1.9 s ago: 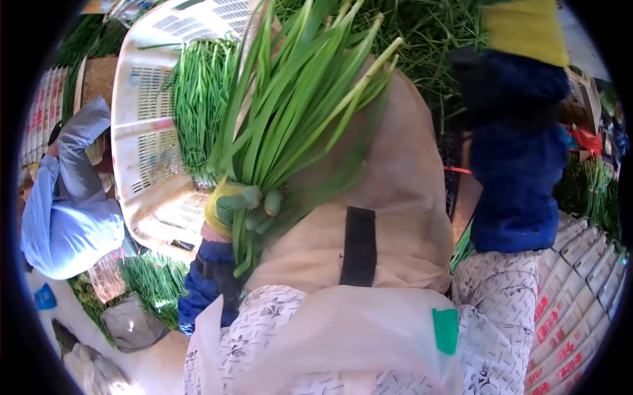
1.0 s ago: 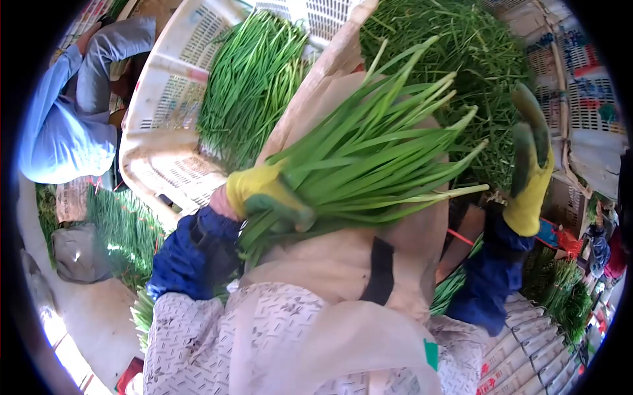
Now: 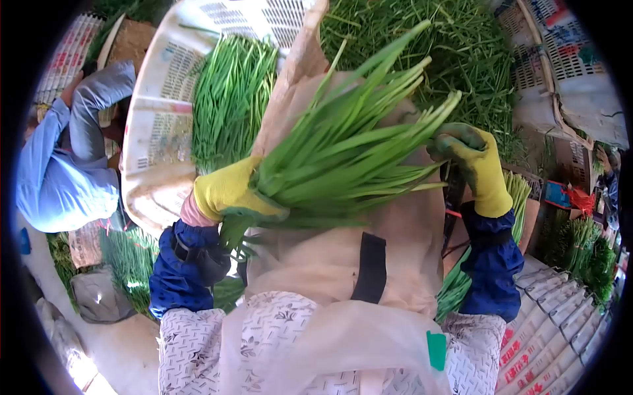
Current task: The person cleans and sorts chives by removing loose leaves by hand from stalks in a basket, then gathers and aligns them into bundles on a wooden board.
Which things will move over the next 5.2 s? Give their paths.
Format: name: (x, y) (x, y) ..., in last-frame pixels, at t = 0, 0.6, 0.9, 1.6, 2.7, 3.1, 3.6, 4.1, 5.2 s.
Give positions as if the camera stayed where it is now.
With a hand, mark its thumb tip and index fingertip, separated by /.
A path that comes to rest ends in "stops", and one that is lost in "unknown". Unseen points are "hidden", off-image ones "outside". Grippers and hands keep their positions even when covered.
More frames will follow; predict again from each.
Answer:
bunch of green chives: (341, 153) (359, 158) (344, 162) (364, 139) (356, 171) (370, 177) (349, 127) (343, 137) (343, 163)
left hand: (285, 222)/(300, 176) (283, 213)/(289, 174) (288, 209)/(300, 171) (274, 186)/(309, 146) (293, 196)/(322, 177) (296, 196)/(316, 182) (295, 217)/(297, 194) (303, 228)/(307, 194) (294, 236)/(299, 197)
right hand: (444, 137)/(437, 132) (465, 94)/(457, 57) (389, 118)/(388, 91) (532, 109)/(510, 88) (499, 80)/(505, 73) (398, 61)/(380, 62) (514, 74)/(511, 63) (453, 106)/(459, 70) (421, 88)/(424, 70)

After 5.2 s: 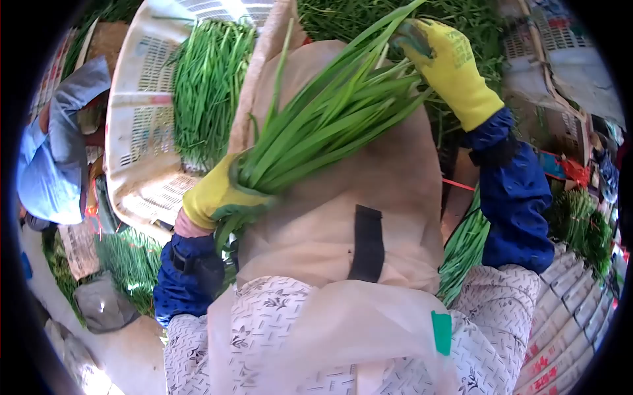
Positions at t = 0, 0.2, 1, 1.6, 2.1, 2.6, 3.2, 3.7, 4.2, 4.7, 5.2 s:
bunch of green chives: (321, 123) (332, 122) (305, 114) (305, 93) (311, 99) (307, 125) (289, 112) outside (442, 34) (562, 62) (369, 76)
left hand: (273, 207)/(277, 165) (276, 203)/(274, 163) (260, 194)/(266, 148) (259, 190)/(274, 143) (249, 198)/(269, 155) (244, 206)/(253, 158) (227, 199)/(242, 154) (341, 23)/outside (424, 81)/(445, 35) (381, 24)/(407, 10) (263, 40)/(291, 21)
right hand: (401, 41)/(403, 23) (468, 27)/(475, 25) (374, 74)/(380, 70) (358, 59)/(356, 64) (442, 30)/(440, 32) (465, 6)/outside (538, 55)/(507, 37) (467, 32)/(378, 25) (468, 24)/(430, 15) (578, 128)/(520, 60) (364, 150)/(370, 111)

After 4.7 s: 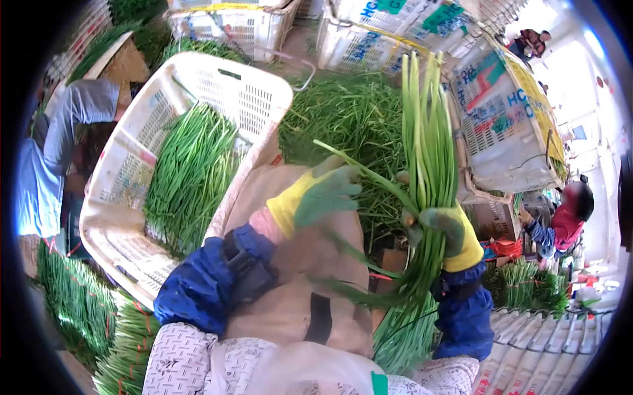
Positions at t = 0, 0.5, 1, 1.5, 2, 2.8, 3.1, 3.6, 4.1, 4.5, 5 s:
bunch of green chives: (431, 183) (324, 200) (303, 208) (269, 203) (274, 206) (299, 221) (300, 221) (327, 138) (423, 125) (390, 109) (399, 124)
left hand: (337, 171)/(353, 157) (274, 167)/(288, 157) (241, 162)/(259, 143) (239, 158)/(267, 147) (258, 162)/(274, 145) (265, 157)/(282, 146) (260, 139)/(273, 132) outside (413, 32)/(427, 22) (372, 49)/(386, 34) (409, 77)/(413, 60)
right hand: (433, 215)/(410, 187) (316, 243)/(321, 221) (315, 248)/(319, 228) (290, 273)/(310, 207) (223, 140)/(226, 135) (294, 198)/(304, 178) (334, 190)/(337, 174) (501, 294)/(499, 277) (447, 263)/(507, 230) (436, 210)/(501, 179) (363, 169)/(439, 142)

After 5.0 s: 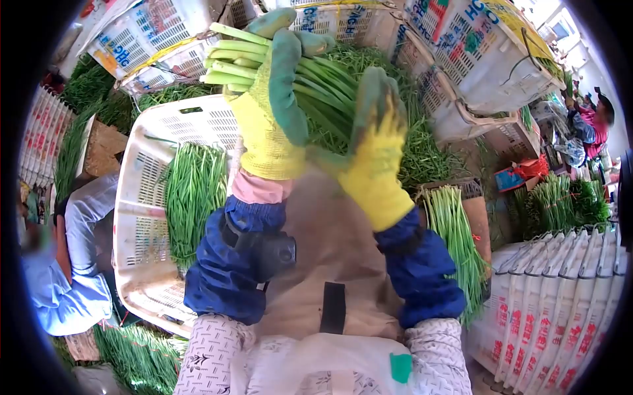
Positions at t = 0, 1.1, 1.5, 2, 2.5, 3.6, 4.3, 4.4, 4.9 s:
bunch of green chives: (316, 89) (352, 174) (403, 199) (508, 252) (463, 247) (465, 263) (469, 268) stops
left hand: (283, 41)/(288, 21) (283, 90)/(288, 86) (376, 143)/(372, 145) (435, 142)/(433, 137) (504, 202)/(503, 189) (473, 239)/(478, 228) (459, 245)/(480, 235) (461, 245)/(481, 235) (451, 251)/(473, 233)
right hand: (317, 147)/(379, 84) (340, 202)/(340, 187) (381, 214)/(395, 203) (493, 264)/(500, 249) (467, 251)/(477, 241) (505, 308)/(517, 307) (491, 308)/(503, 303) (474, 312)/(483, 308) (478, 255)/(496, 245)

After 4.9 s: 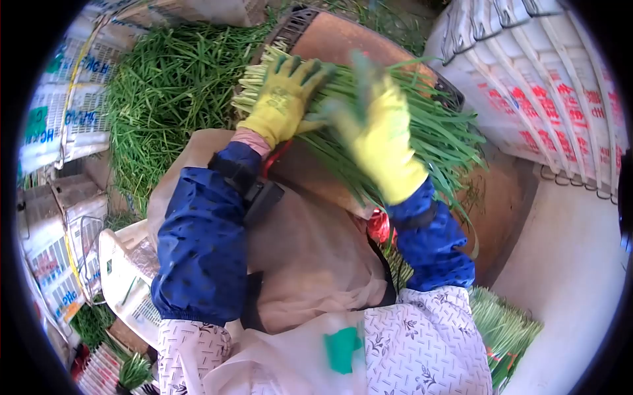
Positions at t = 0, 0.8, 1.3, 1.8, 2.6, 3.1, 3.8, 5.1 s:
bunch of green chives: hidden hidden (173, 300) (196, 258) (191, 258) (192, 246) (196, 246) (139, 363)
left hand: (328, 118)/(329, 69) (279, 99)/(280, 76) (132, 296)/(132, 294) (203, 262)/(200, 272) (198, 254)/(178, 263) (191, 243)/(186, 250) (190, 245)/(189, 240) (112, 366)/(108, 360)
right hand: (340, 102)/(353, 59) (342, 107)/(350, 75) (319, 104)/(330, 64) (352, 95)/(356, 56) (329, 127)/(325, 103) (339, 134)/(334, 109) (290, 163)/(291, 140) (129, 330)/(115, 319)

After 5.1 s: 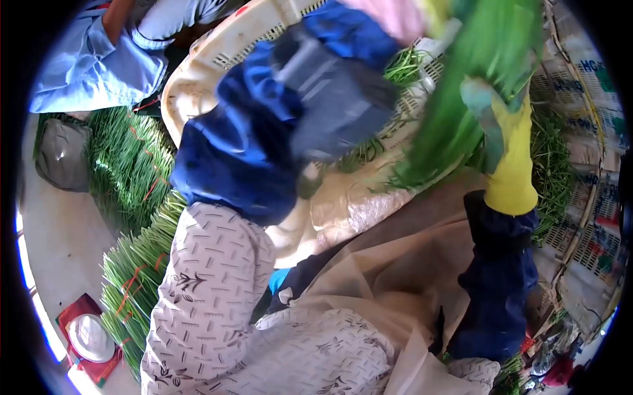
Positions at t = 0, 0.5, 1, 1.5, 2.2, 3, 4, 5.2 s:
bunch of green chives: (480, 79) (530, 258) (521, 310) (520, 307) (560, 234) (548, 245) (551, 188) (561, 292)
right hand: (484, 81)/(501, 52) (564, 230)/(556, 211) (529, 302)/(528, 294) (530, 294)/(531, 283) (559, 256)/(563, 239) (532, 289)/(551, 279) (543, 241)/(541, 238) (532, 312)/(556, 295)

